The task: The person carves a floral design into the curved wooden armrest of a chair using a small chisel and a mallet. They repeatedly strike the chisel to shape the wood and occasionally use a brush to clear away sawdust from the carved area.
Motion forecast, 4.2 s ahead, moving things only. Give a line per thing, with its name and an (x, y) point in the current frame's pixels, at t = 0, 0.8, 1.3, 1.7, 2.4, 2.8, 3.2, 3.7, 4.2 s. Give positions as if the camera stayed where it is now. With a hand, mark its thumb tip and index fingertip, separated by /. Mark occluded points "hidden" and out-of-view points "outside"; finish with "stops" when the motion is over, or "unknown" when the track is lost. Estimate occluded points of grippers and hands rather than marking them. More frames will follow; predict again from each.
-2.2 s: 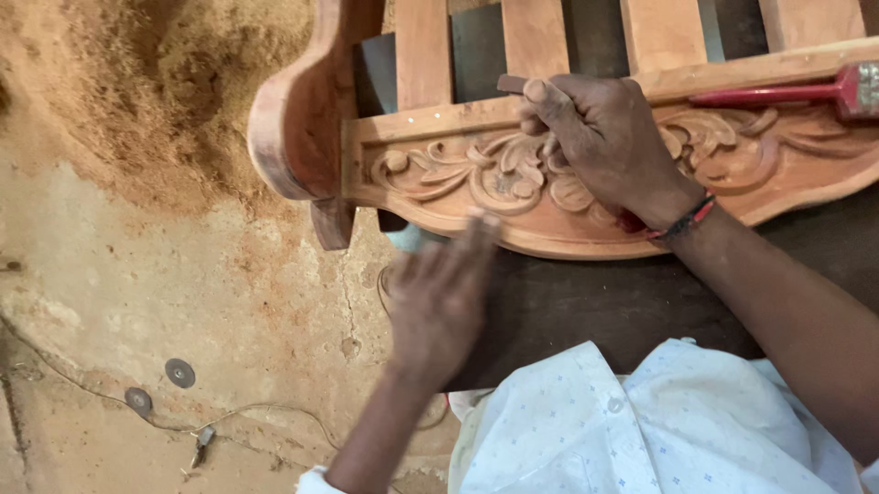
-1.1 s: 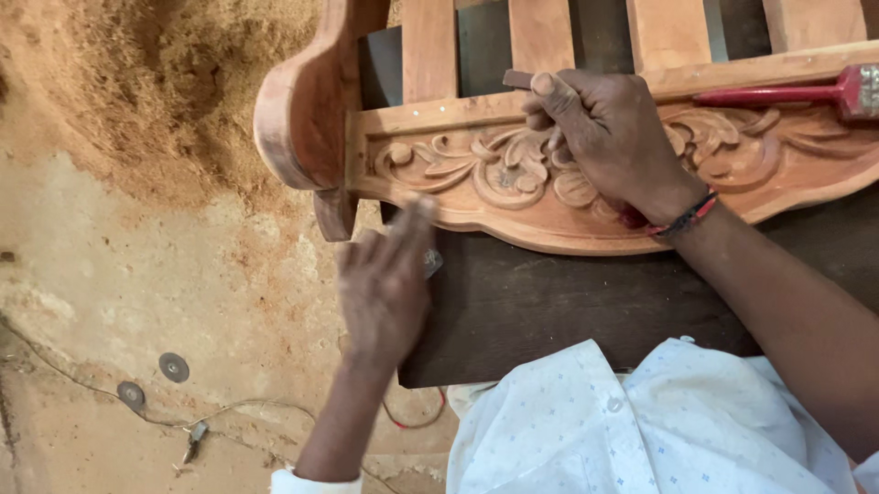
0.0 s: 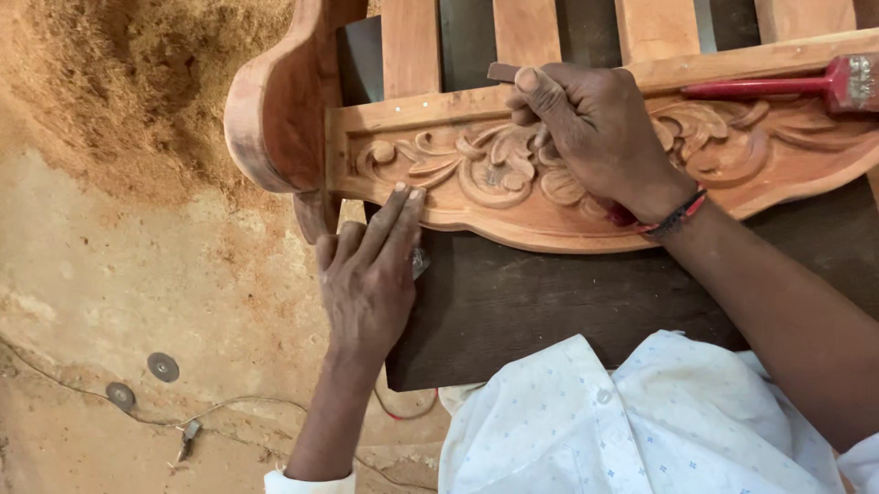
left hand: (402, 239)/(412, 199) (414, 228)/(432, 193) (441, 238)/(459, 201) (455, 242)/(474, 204) (420, 240)/(448, 198) (436, 241)/(459, 198) (433, 245)/(465, 195) (467, 271)/(525, 221) (473, 280)/(527, 224)
right hand: (527, 81)/(512, 100) (521, 80)/(509, 104) (519, 82)/(501, 87) (515, 82)/(499, 84) (517, 81)/(506, 97) (516, 80)/(507, 98) (518, 81)/(506, 98) (513, 78)/(498, 83) (516, 77)/(501, 87)

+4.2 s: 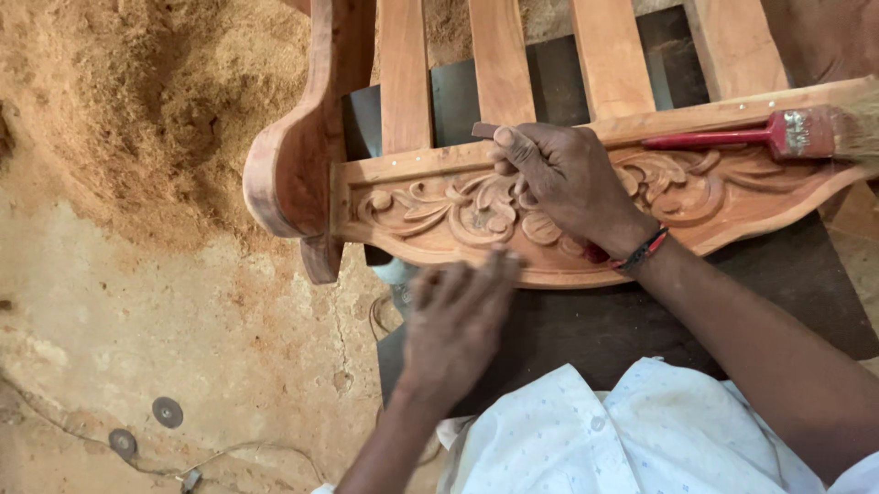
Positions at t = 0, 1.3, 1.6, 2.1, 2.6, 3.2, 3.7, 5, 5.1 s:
small folded piece of sandpaper: hidden hidden hidden hidden hidden (468, 196) (563, 232) hidden hidden
left hand: (462, 311)/(511, 259) (489, 309)/(524, 256) (512, 302)/(533, 257) (524, 312)/(526, 259) (520, 319)/(529, 263) (495, 182)/(481, 172) (417, 179)/(387, 155) (421, 169)/(390, 140) (423, 168)/(395, 142)
right hand: (496, 132)/(485, 139) (504, 141)/(484, 138) (501, 142)/(482, 139) (499, 145)/(481, 141) (499, 145)/(479, 143) (506, 175)/(505, 185) (523, 211)/(515, 199) (519, 262)/(506, 256) (500, 264)/(492, 257)

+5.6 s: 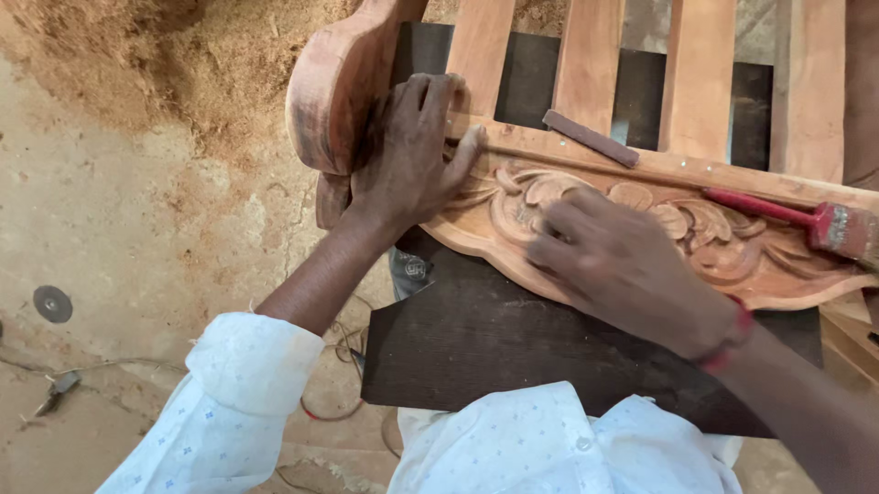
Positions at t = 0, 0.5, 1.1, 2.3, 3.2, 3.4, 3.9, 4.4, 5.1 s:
right hand: (544, 266)/(540, 254) (550, 275)/(540, 264) (562, 281)/(554, 262) (578, 268)/(579, 259) (574, 269)/(579, 262) (571, 267)/(577, 258) (554, 266)/(572, 259) (545, 257)/(556, 247) (539, 246)/(553, 238)

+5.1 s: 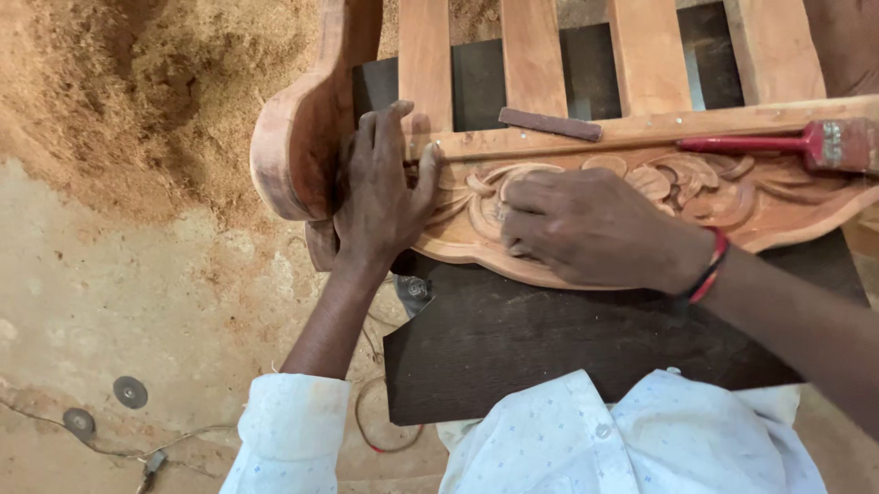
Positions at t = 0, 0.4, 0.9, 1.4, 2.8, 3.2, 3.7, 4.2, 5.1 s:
right hand: (527, 244)/(538, 233) (527, 246)/(535, 238) (556, 253)/(564, 242) (525, 241)/(535, 241) (550, 262)/(563, 249) (546, 258)/(555, 244) (516, 252)/(526, 237) (564, 262)/(570, 247) (548, 250)/(553, 240)

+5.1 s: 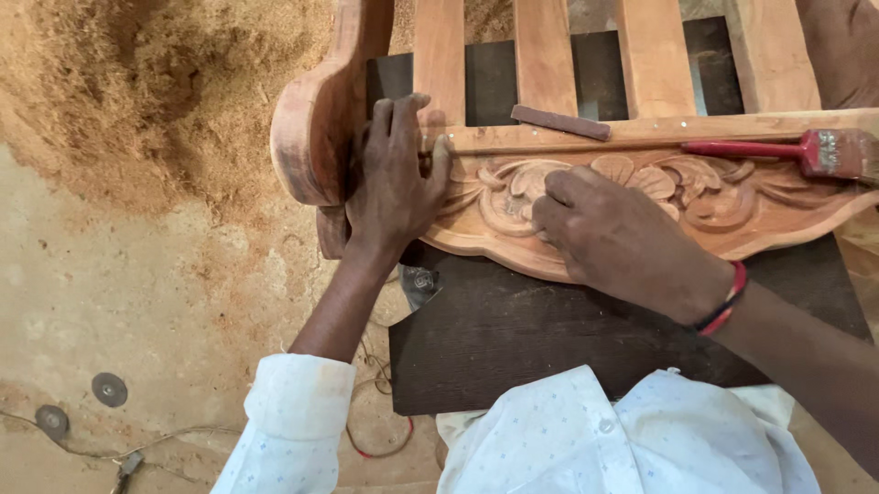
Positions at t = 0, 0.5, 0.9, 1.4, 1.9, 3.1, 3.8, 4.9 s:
small folded piece of sandpaper: hidden hidden hidden (577, 252) (514, 153) hidden hidden hidden
left hand: (441, 140)/(425, 102) (441, 139)/(421, 94) (437, 142)/(419, 101) (435, 142)/(422, 104) (524, 170)/(524, 149) (528, 209)/(515, 212) (521, 229)/(510, 222) (520, 225)/(513, 216)
right hand: (556, 238)/(563, 228) (569, 237)/(574, 227) (562, 239)/(564, 234) (572, 230)/(582, 224) (546, 154)/(533, 135) (598, 152)/(606, 121) (605, 148)/(617, 98) (599, 156)/(609, 111)

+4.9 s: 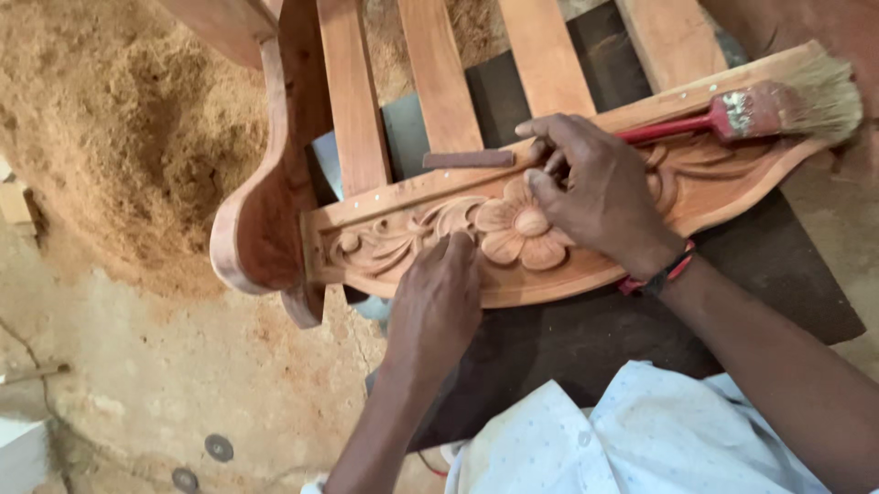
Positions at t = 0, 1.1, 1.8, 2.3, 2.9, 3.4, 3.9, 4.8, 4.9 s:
small folded piece of sandpaper: hidden hidden hidden (465, 240) (465, 242) (465, 242) (419, 230) hidden hidden
left hand: (475, 258)/(467, 251) (478, 258)/(464, 256) (471, 252)/(461, 245) (472, 254)/(457, 251) (475, 252)/(463, 256) (478, 253)/(461, 257) (435, 226)/(429, 229) (447, 203)/(435, 201) (449, 216)/(436, 213)
right hand: (534, 173)/(529, 130) (536, 172)/(530, 133) (534, 177)/(527, 137) (533, 178)/(526, 138) (534, 176)/(529, 135) (533, 175)/(528, 136) (531, 175)/(531, 143) (531, 182)/(528, 157) (532, 174)/(529, 148)

